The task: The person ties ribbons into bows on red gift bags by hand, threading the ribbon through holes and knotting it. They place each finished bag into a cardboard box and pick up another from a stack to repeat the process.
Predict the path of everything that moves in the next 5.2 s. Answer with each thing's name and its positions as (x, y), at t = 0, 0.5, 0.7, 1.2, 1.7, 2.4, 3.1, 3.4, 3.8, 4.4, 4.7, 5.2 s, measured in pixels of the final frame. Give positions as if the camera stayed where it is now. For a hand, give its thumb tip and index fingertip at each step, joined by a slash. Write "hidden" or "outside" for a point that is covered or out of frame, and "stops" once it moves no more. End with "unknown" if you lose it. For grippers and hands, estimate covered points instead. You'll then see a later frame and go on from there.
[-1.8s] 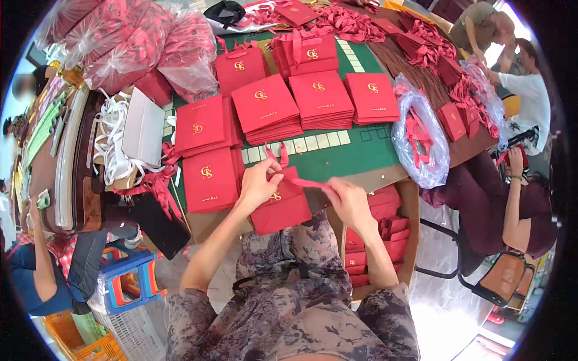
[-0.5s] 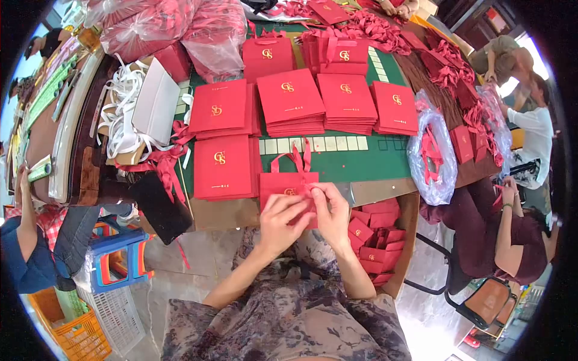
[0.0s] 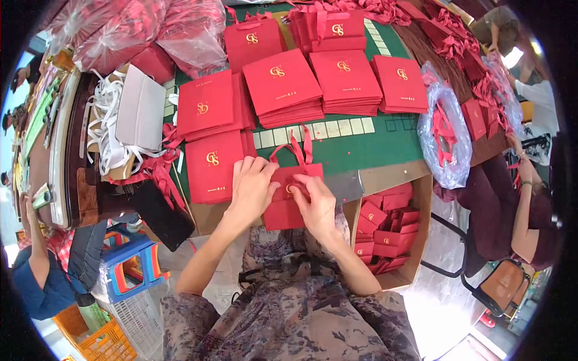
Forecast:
red gift bag: (293, 197) (300, 202) (302, 203) (307, 203) (309, 201) (307, 198) (311, 197) (312, 197) (315, 194) (312, 200) stops
red ribbon: (305, 176) (306, 184) (304, 195) (310, 198) (305, 199) (302, 195) (305, 196) (304, 196) (299, 193) (315, 183) (313, 191) (313, 195)
left hand: (275, 185)/(276, 167) (279, 186)/(278, 182) (280, 184)/(280, 183) (285, 182)/(287, 182) (286, 183)/(290, 181) (290, 183)/(294, 180) (280, 187)/(288, 178) (281, 188)/(288, 179) (282, 188)/(290, 180) (295, 191)/(293, 178) stops
right hand: (296, 186)/(299, 179) (293, 194)/(300, 188) (292, 195)/(298, 189) (302, 195)/(305, 191) (295, 195)/(301, 193) (294, 194)/(301, 193) (295, 192)/(302, 192) (294, 192)/(301, 192) (288, 190)/(296, 189) (312, 188)/(316, 181) (305, 192)/(307, 189) (301, 203)/(302, 190)

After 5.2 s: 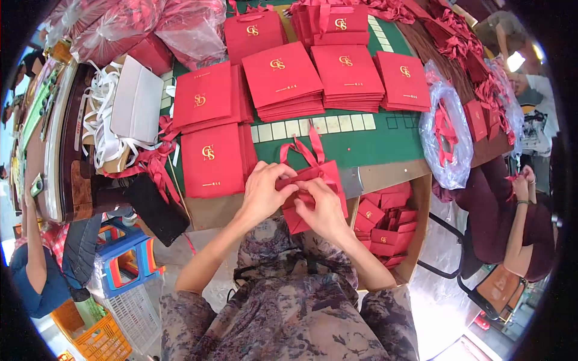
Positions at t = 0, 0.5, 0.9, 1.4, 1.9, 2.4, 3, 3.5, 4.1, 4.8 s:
red gift bag: (311, 196) (311, 205) (310, 205) (311, 202) (310, 203) (310, 200) (307, 197) (317, 196) (288, 136) (252, 28)
red ribbon: (312, 191) (318, 217) (317, 220) (314, 202) (312, 201) (311, 201) (314, 201) (326, 176) hidden hidden
left hand: (291, 187)/(290, 175) (298, 198)/(302, 192) (296, 196)/(302, 192) (297, 170)/(290, 164) (294, 167)/(289, 163) (298, 166)/(293, 160) (304, 168)/(298, 154) (311, 205)/(310, 188) (274, 128)/(273, 113) (244, 27)/(236, 23)
right hand: (298, 199)/(300, 186) (307, 184)/(302, 183) (300, 185)/(297, 180) (316, 145)/(315, 140) (301, 155)/(305, 152) (306, 166)/(306, 158) (312, 151)/(313, 156) (343, 114)/(345, 121) (359, 124)/(355, 122) (352, 174)/(348, 172)

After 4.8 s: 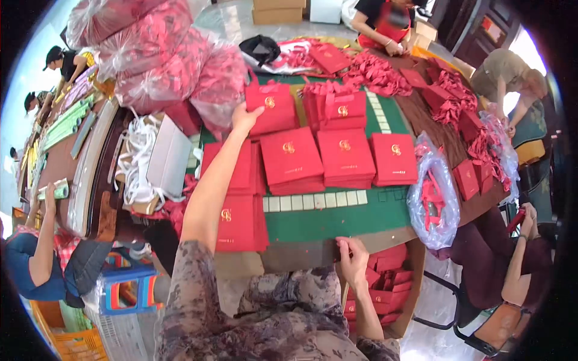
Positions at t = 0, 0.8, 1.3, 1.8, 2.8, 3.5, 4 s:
red gift bag: (233, 223) (233, 223) (229, 227) (281, 234) (316, 270) (305, 283) (304, 290)
red ribbon: hidden (430, 190) (404, 217) (355, 233) (364, 231) (359, 246) (349, 254)
left hand: (264, 107)/(258, 102) (228, 176)/(225, 166) (227, 232)/(203, 204) (277, 238)/(257, 208) (312, 250)/(310, 236) (306, 261)/(316, 250) (304, 275)/(318, 263)
right hand: (342, 241)/(339, 239) (423, 198)/(427, 194) (379, 239)/(380, 234) (311, 260)/(314, 254) (322, 252)/(326, 248) (327, 267)/(330, 263) (319, 275)/(323, 274)

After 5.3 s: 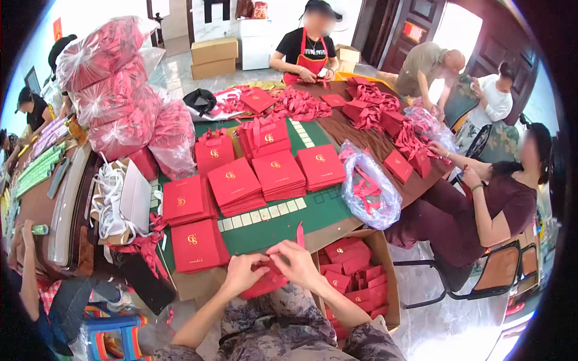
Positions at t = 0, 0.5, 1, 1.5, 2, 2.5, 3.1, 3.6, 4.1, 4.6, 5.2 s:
red gift bag: (266, 278) (262, 273) (268, 276) (251, 267) (256, 261) (245, 252) (246, 253) (249, 256) (251, 259) (259, 261) (261, 259)
red ribbon: (300, 236) (301, 243) (292, 273) (260, 254) (297, 266) (260, 245) (259, 244) (261, 244) (265, 246) (269, 244) (271, 245)
left hand: (269, 270)/(267, 260) (268, 278)/(274, 274) (265, 271)/(270, 268) (250, 248)/(250, 242) (248, 236)/(248, 229) (260, 266)/(266, 263) (238, 258)/(228, 243) (232, 255)/(227, 241) (231, 258)/(230, 249) (236, 259)/(237, 254) (239, 261)/(241, 255)
right hand: (273, 257)/(272, 253) (270, 263)/(269, 262) (265, 241)/(266, 241) (262, 260)/(270, 254) (303, 274)/(310, 274) (265, 269)/(267, 263) (261, 266)/(262, 261) (249, 257)/(248, 252) (249, 260)/(249, 256) stops

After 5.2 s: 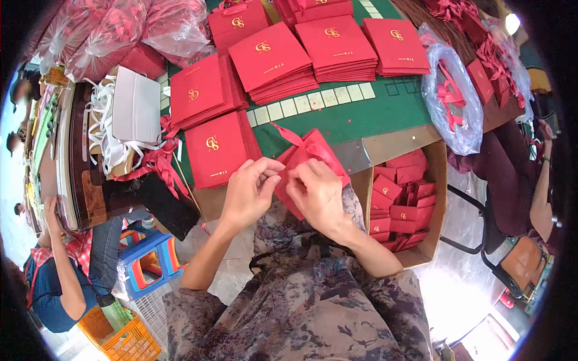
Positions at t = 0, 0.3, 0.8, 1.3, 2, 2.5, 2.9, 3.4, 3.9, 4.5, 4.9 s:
red gift bag: (309, 175) (310, 174) (310, 189) (301, 192) (307, 198) (304, 198) (301, 183) (311, 189) (306, 180) (281, 136) (301, 152)
red ribbon: (325, 156) (331, 159) (318, 195) (309, 202) (312, 200) (312, 200) (309, 180) (325, 143) (319, 134) (289, 98) (294, 104)
red ribbon: hidden hidden hidden hidden hidden hidden hidden hidden hidden (456, 97) (378, 130)
left hand: (275, 177)/(279, 167) (277, 176)/(282, 166) (293, 188)/(298, 179) (288, 185)/(295, 181) (293, 172)/(285, 170) (290, 166)/(287, 165) (294, 173)/(273, 146) (302, 201)/(296, 171) (295, 193)/(289, 164) (282, 163)/(286, 148) (327, 184)/(324, 156)
right hand: (294, 177)/(295, 172) (290, 178)/(297, 170) (301, 168)/(303, 167) (295, 176)/(295, 176) (297, 149)/(300, 147) (298, 154)/(296, 156) (314, 139)/(310, 144) (332, 108)/(327, 110) (375, 103)/(373, 97) (445, 100)/(448, 101) (351, 138)/(352, 139)

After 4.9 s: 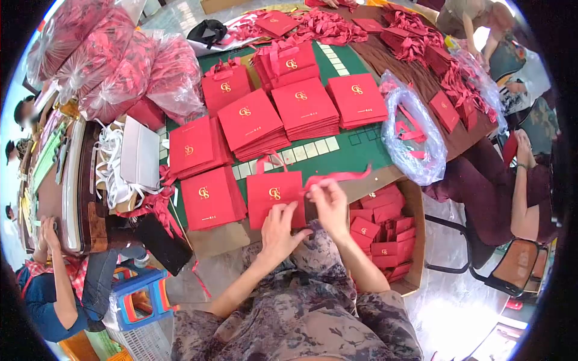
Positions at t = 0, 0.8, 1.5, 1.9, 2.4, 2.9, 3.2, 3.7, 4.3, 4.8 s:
red gift bag: (275, 199) (272, 196) (274, 197) (281, 197) (280, 204) (277, 210) (280, 224) (277, 224) (276, 216) (272, 206)
red ribbon: (269, 161) (265, 159) (266, 158) (269, 159) (268, 171) (265, 174) (263, 179) (274, 189) (268, 179) (277, 168)
red ribbon: (336, 177) (305, 182) (311, 183) (330, 185) (329, 184) (329, 189) (332, 196) (310, 220) (299, 207) (307, 195)
left hand: (299, 225)/(294, 202) (283, 219)/(281, 216) (258, 188)/(259, 178) (283, 184)/(279, 170) (280, 191)/(277, 182) (278, 193)/(278, 187) (286, 203)/(278, 195) (293, 214)/(290, 211) (281, 198)/(274, 193) (269, 182)/(261, 175)
right hand: (314, 185)/(315, 186) (287, 211)/(288, 204) (278, 205)/(270, 196) (298, 188)/(300, 183) (288, 190)/(293, 189) (284, 197)/(291, 200) (288, 204)/(291, 196) (297, 206)/(293, 204) (321, 160)/(317, 156) (325, 222)/(330, 212)

